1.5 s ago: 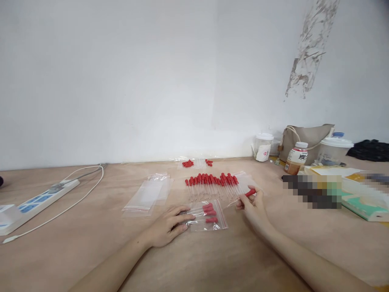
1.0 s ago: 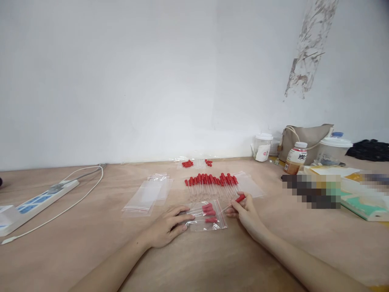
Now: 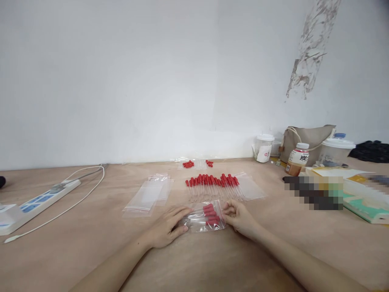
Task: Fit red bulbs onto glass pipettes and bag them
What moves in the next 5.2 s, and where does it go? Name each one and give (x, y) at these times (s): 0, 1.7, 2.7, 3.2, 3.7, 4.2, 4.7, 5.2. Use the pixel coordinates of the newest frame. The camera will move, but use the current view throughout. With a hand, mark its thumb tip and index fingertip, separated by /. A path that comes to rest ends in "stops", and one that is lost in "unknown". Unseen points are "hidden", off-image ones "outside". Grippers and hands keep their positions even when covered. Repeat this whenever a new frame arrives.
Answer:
clear zip bag: (204, 217) hidden (176, 189) stops
clear zip bag: hidden (144, 198) (145, 196) (160, 211) (192, 240) (202, 224) stops
glass pipette with red bulb: hidden hidden hidden hidden (219, 186) (220, 182) (233, 202) (228, 205)
right hand: (221, 217)/(225, 211) (217, 218)/(217, 221) (218, 219)/(217, 221) (218, 219)/(217, 221) (216, 186)/(215, 181) (219, 180)/(221, 170) (233, 194)/(238, 189) (230, 196)/(233, 196)

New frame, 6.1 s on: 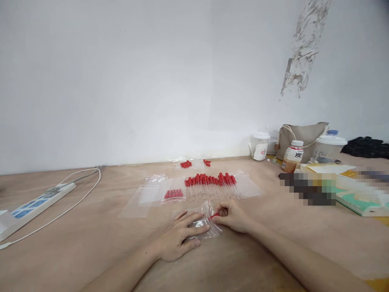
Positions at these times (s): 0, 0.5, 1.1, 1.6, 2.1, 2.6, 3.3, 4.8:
glass pipette with red bulb: (207, 219) (203, 221) (199, 224) stops
glass pipette with red bulb: hidden hidden hidden (209, 187) (214, 180) (230, 198) (209, 213) (202, 222)
left hand: (199, 244)/(210, 228) (195, 230)/(204, 215) (192, 232)/(197, 216) (190, 228)/(196, 222) (189, 231)/(197, 221) (188, 230)/(191, 219) (188, 231)/(189, 205) (189, 230)/(193, 222)
right hand: (212, 220)/(216, 219) (214, 223)/(210, 220) (217, 211)/(214, 215) (208, 184)/(208, 181) (215, 182)/(215, 175) (228, 196)/(236, 189) (218, 211)/(219, 210) (226, 180)/(228, 170)

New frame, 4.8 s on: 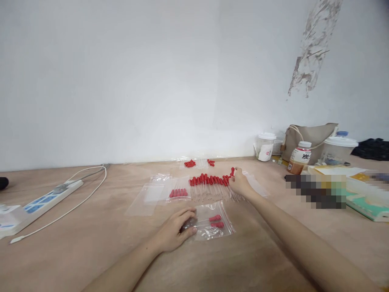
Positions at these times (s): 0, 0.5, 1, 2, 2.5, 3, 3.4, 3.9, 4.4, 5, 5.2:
glass pipette with red bulb: (232, 179) (234, 198) (213, 216) (208, 218) stops
glass pipette with red bulb: hidden hidden hidden (236, 185) (235, 191) (234, 203) (228, 206) (219, 211) (209, 214) (206, 212) (206, 212)
left hand: (195, 229)/(199, 221) (196, 229)/(200, 216) (196, 228)/(199, 212) (196, 230)/(204, 219) (196, 230)/(202, 214) (196, 229)/(203, 218) (196, 230)/(201, 211) (196, 229)/(201, 211) (196, 229)/(201, 210) (196, 228)/(203, 215) (196, 228)/(203, 215)
right hand: (231, 180)/(233, 170) (232, 192)/(238, 188) (223, 213)/(220, 212) (233, 183)/(234, 180) (232, 188)/(238, 175) (231, 199)/(237, 194) (232, 199)/(234, 200) (224, 211)/(227, 209) (221, 211)/(217, 215) (229, 185)/(228, 176) (228, 186)/(228, 178)

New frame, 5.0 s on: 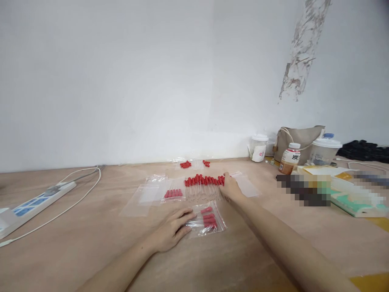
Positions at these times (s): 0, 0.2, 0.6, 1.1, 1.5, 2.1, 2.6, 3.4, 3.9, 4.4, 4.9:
clear zip bag: (204, 220) (204, 220) (203, 219) (204, 219) (204, 220) (203, 220) (204, 222) (183, 211) (172, 190) stops
clear zip bag: (134, 204) (134, 204) (134, 204) (134, 204) (134, 204) (134, 204) (134, 204) (134, 204) (134, 204) (139, 199) (163, 229)
glass pipette with red bulb: hidden (230, 184) (228, 192) (223, 202) (213, 210) (202, 211) hidden hidden hidden hidden hidden
right hand: (223, 185)/(223, 177) (222, 187)/(223, 179) (225, 189)/(233, 175) (226, 194)/(229, 194) (218, 213)/(215, 208) (216, 204)/(212, 204) (215, 207)/(218, 214) (208, 224)/(210, 226) (215, 218)/(218, 220) (216, 217)/(218, 220) (230, 194)/(229, 194)

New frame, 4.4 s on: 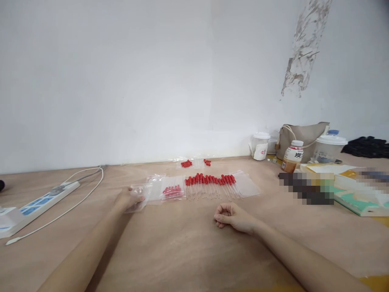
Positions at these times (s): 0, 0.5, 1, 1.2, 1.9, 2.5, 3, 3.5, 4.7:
clear zip bag: (140, 199) (161, 228) (201, 233) (204, 230) (209, 223) stops
glass pipette with red bulb: hidden hidden (236, 184) (234, 182) (235, 199) (237, 200) (224, 213) (211, 221) (211, 224)
left hand: (143, 198)/(132, 190) (164, 213)/(170, 196) (194, 244)/(203, 229) (194, 246)/(204, 229) (205, 240)/(211, 224) (205, 240)/(211, 224) (205, 240)/(209, 216) (204, 236)/(208, 215) (198, 238)/(206, 224)
right hand: (216, 216)/(218, 219) (231, 193)/(230, 193) (234, 183)/(235, 181) (235, 180)/(237, 174) (233, 194)/(239, 184) (234, 195)/(243, 187) (230, 214)/(232, 210) (218, 222)/(216, 220) (228, 182)/(230, 187)

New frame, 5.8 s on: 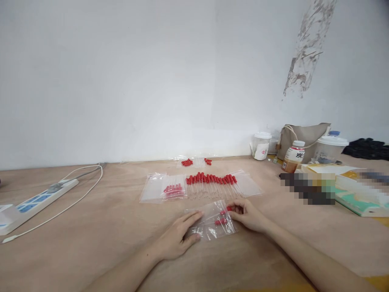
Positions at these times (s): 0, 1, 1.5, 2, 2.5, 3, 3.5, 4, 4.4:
glass pipette with red bulb: (219, 213) (208, 214) stops
glass pipette with red bulb: hidden hidden (238, 189) (235, 199) (216, 214) (209, 218) stops
glass pipette with red bulb: hidden hidden hidden hidden (237, 185) (237, 185) (234, 180) (238, 201) (241, 202)
left hand: (199, 237)/(205, 213) (198, 237)/(207, 220) (198, 235)/(207, 219) (198, 235)/(206, 219) (198, 235)/(204, 214) (198, 235)/(201, 228) (199, 235)/(208, 227) (198, 233)/(209, 226) (198, 233)/(207, 219)
right hand: (226, 212)/(226, 211) (231, 183)/(233, 182) (236, 189)/(239, 177) (234, 194)/(236, 187) (224, 214)/(226, 207) (237, 186)/(238, 184) (233, 181)/(235, 174) (235, 198)/(240, 189) (238, 198)/(244, 192)

